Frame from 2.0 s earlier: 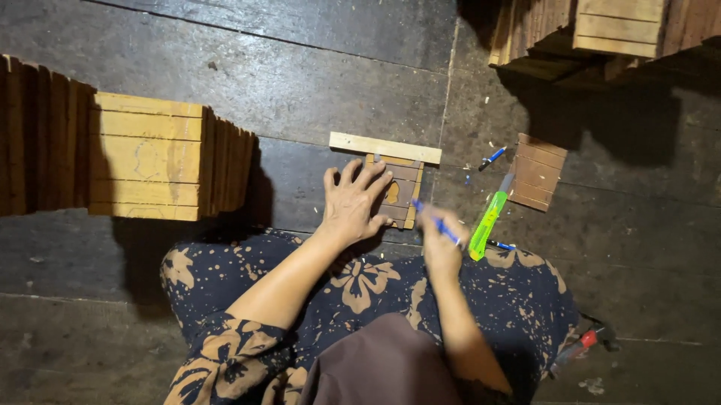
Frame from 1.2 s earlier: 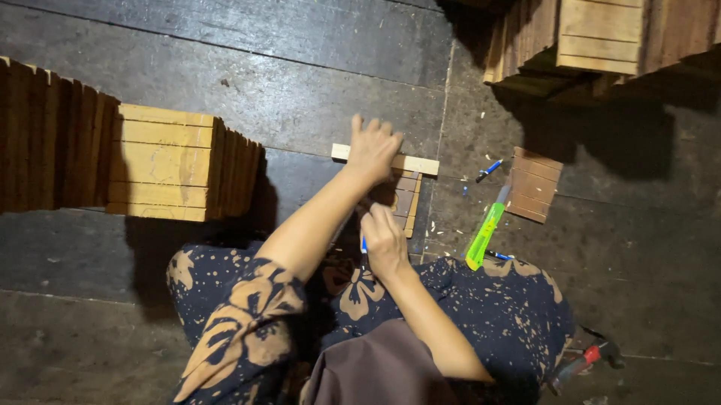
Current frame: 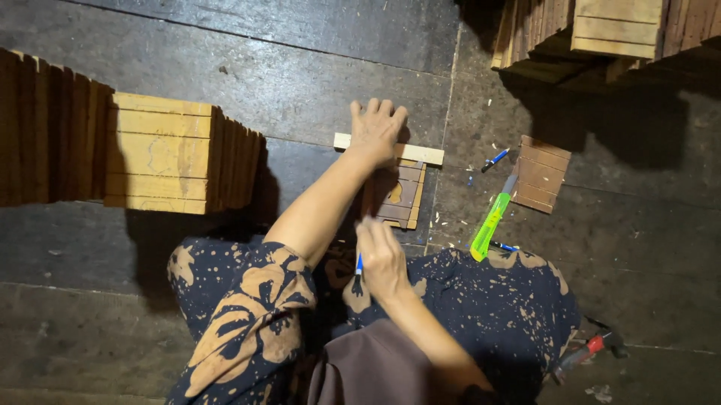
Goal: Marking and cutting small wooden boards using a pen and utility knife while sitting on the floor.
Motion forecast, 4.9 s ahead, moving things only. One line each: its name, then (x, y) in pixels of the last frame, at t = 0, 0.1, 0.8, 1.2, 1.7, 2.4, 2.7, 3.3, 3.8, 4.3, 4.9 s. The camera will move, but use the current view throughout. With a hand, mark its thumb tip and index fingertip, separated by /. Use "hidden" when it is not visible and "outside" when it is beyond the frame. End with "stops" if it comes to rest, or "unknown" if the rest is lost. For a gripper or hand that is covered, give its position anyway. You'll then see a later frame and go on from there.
blue pen: (360, 258) (361, 235) (396, 267) (393, 264) (388, 262) (389, 263) (396, 262) (424, 229) (407, 221) (417, 218) (419, 217)
left hand: (389, 154)/(400, 125) (389, 156)/(398, 126) (393, 164)/(394, 151) (380, 199)/(384, 184) (377, 214)/(383, 180) stops
right hand: (361, 232)/(358, 231) (364, 208)/(362, 211) (386, 255)/(380, 248) (388, 247)/(381, 239) (382, 246)/(375, 238) (385, 244)/(378, 239) (397, 244)/(389, 238) (408, 212)/(407, 211) (399, 204)/(394, 199) (403, 201)/(401, 200) (399, 206)/(398, 202)

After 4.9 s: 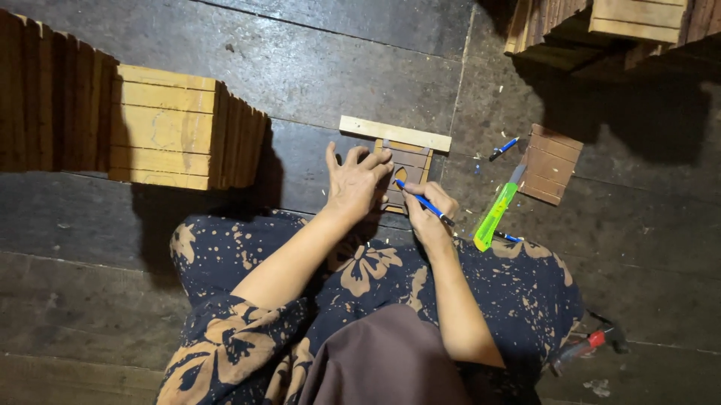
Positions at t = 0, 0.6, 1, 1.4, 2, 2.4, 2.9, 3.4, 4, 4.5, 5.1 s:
blue pen: (425, 202) (431, 182) (407, 210) (397, 207) (383, 200) (377, 203) (377, 191) (411, 139) (431, 152) (405, 153) (426, 202)
dark brown template with cutout: (404, 175) (403, 176) (406, 171) (408, 172) (409, 170) (409, 171) (412, 165) (402, 186) (400, 181) (396, 188) (401, 177)
left hand: (382, 200)/(389, 169) (383, 200)/(388, 169) (382, 199)/(388, 169) (381, 197)/(390, 168) (382, 181)/(390, 171) (380, 178)/(389, 171) (376, 180)/(388, 174) (383, 199)/(390, 171) stops
right hand: (406, 192)/(405, 187) (407, 187)/(409, 182) (402, 199)/(397, 191) (393, 194)/(390, 190) (387, 187)/(388, 194) (383, 193)/(384, 200) (383, 193)/(385, 189) (400, 153)/(404, 160) (407, 171)/(406, 166) (398, 174)/(406, 169) (412, 188)/(410, 187)

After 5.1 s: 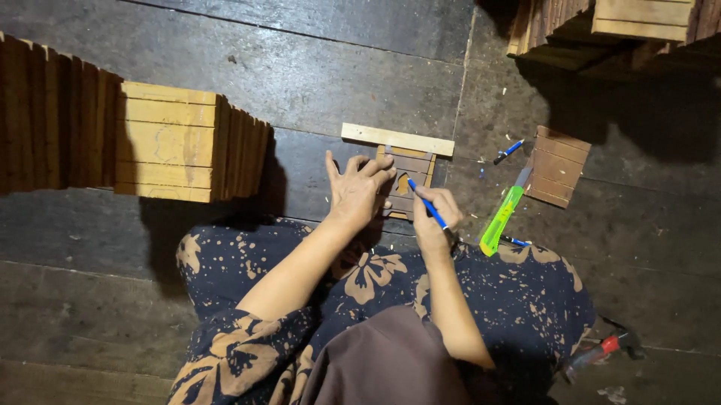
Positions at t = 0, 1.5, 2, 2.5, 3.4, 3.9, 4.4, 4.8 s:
blue pen: (430, 208) (429, 160) (435, 127) (436, 160) (438, 207) (453, 197) stops
dark brown template with cutout: (404, 183) (406, 185) (403, 183) (403, 184) (461, 197) stops
small grooved wooden board: (403, 182) (405, 184) (403, 183) (404, 183) (406, 184) (385, 187) (170, 138) (164, 136)
left hand: (384, 205)/(392, 174) (387, 206)/(392, 177) (387, 204)/(392, 175) (384, 200)/(392, 174) (407, 203)/(399, 169) (397, 227)/(388, 171) (211, 186)/(181, 132) (194, 185)/(136, 155)
right hand: (416, 194)/(414, 194) (407, 154)/(409, 148) (420, 146)/(417, 138) (424, 150)/(422, 149) (451, 227)/(455, 213) (451, 224)/(461, 202) stops

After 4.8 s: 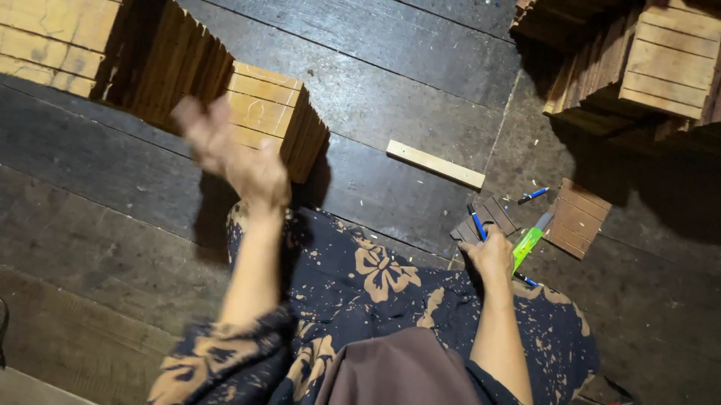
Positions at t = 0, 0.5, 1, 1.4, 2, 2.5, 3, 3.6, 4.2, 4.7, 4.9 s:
blue pen: (479, 225) (480, 225) (480, 227) (606, 154) (646, 145) (464, 258) (460, 243) (481, 216) (480, 234) (472, 230) (469, 228)
dark brown template with cutout: (484, 223) (484, 223) (483, 224) (492, 207) stops
small grooved wooden board: (670, 63) (670, 63) (670, 63) (670, 63) (637, 92) (474, 192) (433, 197) (443, 201) (441, 208) (434, 203) (433, 200)
left hand: (271, 149)/(239, 113) (203, 142)/(221, 125) (206, 137)/(217, 116) (367, 213)/(359, 194) (399, 177)/(400, 175) (416, 190)/(414, 172) (419, 194)/(419, 187) (408, 187)/(424, 229) (414, 195)/(405, 190) (415, 195)/(408, 192) (411, 211)/(410, 196)
right hand: (466, 245)/(482, 230) (466, 247)/(482, 234) (465, 245)/(482, 230) (570, 152)/(613, 151) (609, 139)/(627, 134) (521, 231)/(475, 216) (482, 224)/(446, 216) (447, 211)/(460, 220) (456, 220)/(455, 216) (447, 215)/(450, 206) (444, 221)/(453, 213)

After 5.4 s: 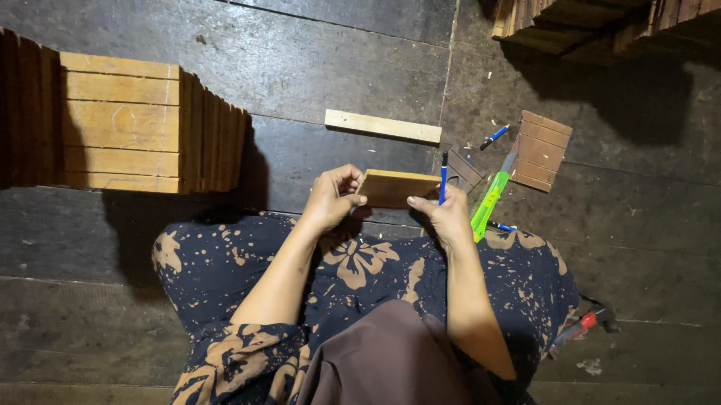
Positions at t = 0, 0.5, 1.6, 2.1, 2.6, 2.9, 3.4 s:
blue pen: (443, 183) (447, 184) (447, 194) (444, 178) (458, 175) (459, 173) (476, 176)
small grooved wooden board: (398, 189) (399, 196) (396, 185) (392, 175) (393, 174) stops
left hand: (368, 202)/(366, 188) (368, 204)/(370, 189) (371, 182)/(366, 167) (374, 198)/(366, 164) (373, 216)/(372, 168) (373, 211)/(368, 164) (375, 208)/(371, 162)
right hand: (406, 200)/(418, 187) (410, 201)/(419, 188) (422, 178)/(427, 170) (416, 187)/(430, 172) (430, 185)/(463, 178) (428, 186)/(466, 176) (437, 192)/(478, 170)

